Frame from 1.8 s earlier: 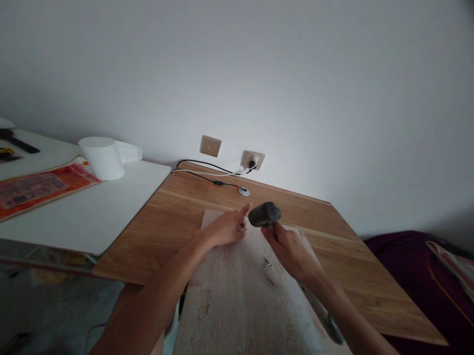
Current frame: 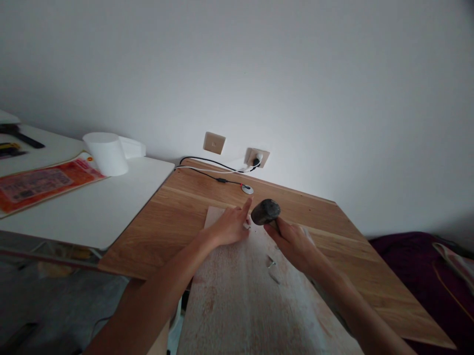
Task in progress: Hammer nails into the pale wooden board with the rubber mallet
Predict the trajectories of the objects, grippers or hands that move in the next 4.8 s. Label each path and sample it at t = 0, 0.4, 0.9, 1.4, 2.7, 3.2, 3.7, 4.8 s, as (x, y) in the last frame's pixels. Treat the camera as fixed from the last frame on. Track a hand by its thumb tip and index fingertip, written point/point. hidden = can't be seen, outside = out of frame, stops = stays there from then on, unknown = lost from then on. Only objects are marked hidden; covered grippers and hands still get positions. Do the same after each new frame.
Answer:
black rubber mallet: (266, 214) (279, 217) (303, 237) (303, 237) hidden (304, 236) (304, 237) (275, 224)
small metal nail: (247, 226) (248, 229) (248, 229) (248, 229) (265, 222) (258, 225) stops
left hand: (246, 232)/(254, 198) (251, 240)/(253, 198) (251, 239)/(257, 201) (250, 237)/(258, 203) (260, 225)/(268, 226) (254, 227)/(258, 230) (254, 230)/(256, 230) (253, 229)/(264, 213)
right hand: (267, 226)/(267, 232) (279, 230)/(279, 237) (305, 245)/(301, 250) (304, 247)/(297, 245) unknown

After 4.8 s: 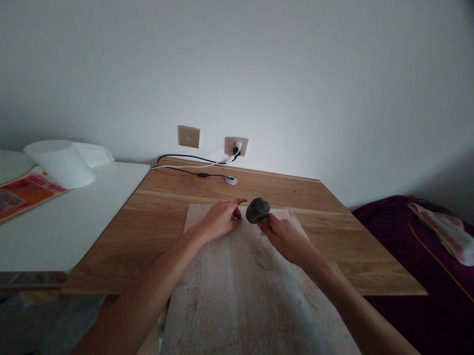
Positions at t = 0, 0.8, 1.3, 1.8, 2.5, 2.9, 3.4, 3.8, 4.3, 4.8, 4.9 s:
black rubber mallet: (258, 212) (259, 213) (263, 213) (266, 212) (262, 215) (256, 208) (275, 218) (278, 222) stops
left hand: (237, 221)/(247, 202) (237, 220)/(247, 199) (237, 220)/(246, 201) (238, 222)/(247, 200) (239, 219)/(248, 204) (238, 220)/(248, 207) (242, 224)/(249, 204) (242, 224)/(240, 220) (243, 222)/(240, 223) stops
right hand: (260, 222)/(260, 229) (262, 223)/(262, 230) (264, 223)/(266, 231) (267, 224)/(267, 230) (263, 226)/(264, 232) (256, 220)/(255, 227) (275, 227)/(274, 232) (278, 231)/(275, 234) (278, 232)/(275, 231) (278, 231)/(275, 232) (277, 230)/(275, 236)

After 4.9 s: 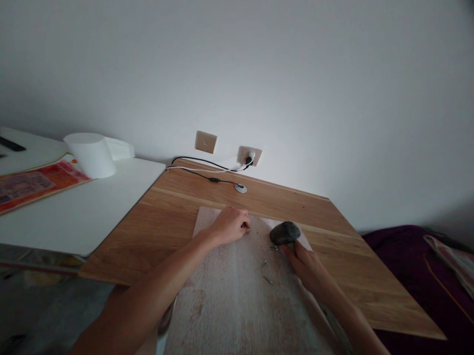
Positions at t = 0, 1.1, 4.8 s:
black rubber mallet: (285, 235) (272, 229) (295, 234)
small metal nail: (248, 228) (249, 227) (259, 225)
left hand: (249, 230)/(248, 232) (246, 229)/(249, 231) (257, 232)/(261, 228)
right hand: (285, 244)/(282, 249) (273, 239)/(273, 246) (295, 244)/(290, 247)

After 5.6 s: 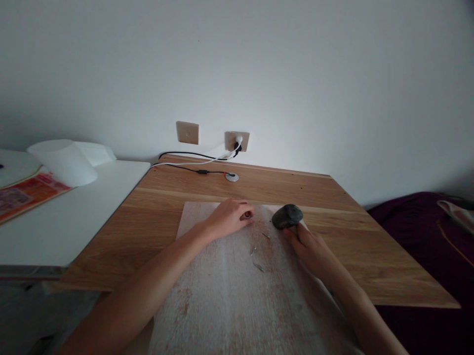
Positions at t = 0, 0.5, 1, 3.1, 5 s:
black rubber mallet: (288, 218) (287, 219) (288, 219) (274, 217) (270, 213)
right hand: (287, 230)/(283, 232) (287, 230)/(283, 232) (288, 229)/(285, 234) (276, 226)/(274, 233) (273, 224)/(272, 229)

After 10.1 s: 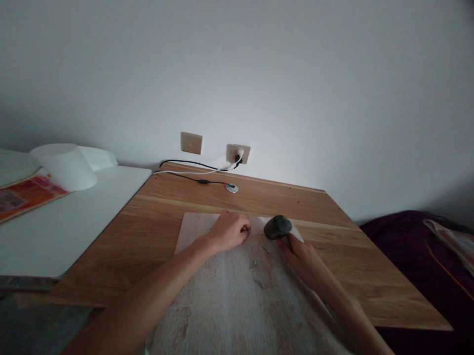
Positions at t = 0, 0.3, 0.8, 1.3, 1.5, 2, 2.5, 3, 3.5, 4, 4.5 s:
black rubber mallet: (278, 229) (263, 222) (290, 231) stops
small metal nail: (265, 249) (265, 249) (265, 249) (267, 247) (269, 242) (259, 226) (259, 229) stops
left hand: (246, 232)/(248, 236) (246, 238)/(249, 224) (253, 236)/(255, 233) (264, 250)/(261, 251) (264, 240)/(267, 242) (257, 229)/(261, 229) (258, 232)/(260, 233) (259, 232)/(260, 233) (260, 233)/(260, 233) (257, 231)/(266, 228) (255, 231)/(267, 224)
right hand: (280, 239)/(276, 241) (265, 233)/(264, 240) (291, 242)/(289, 249) stops

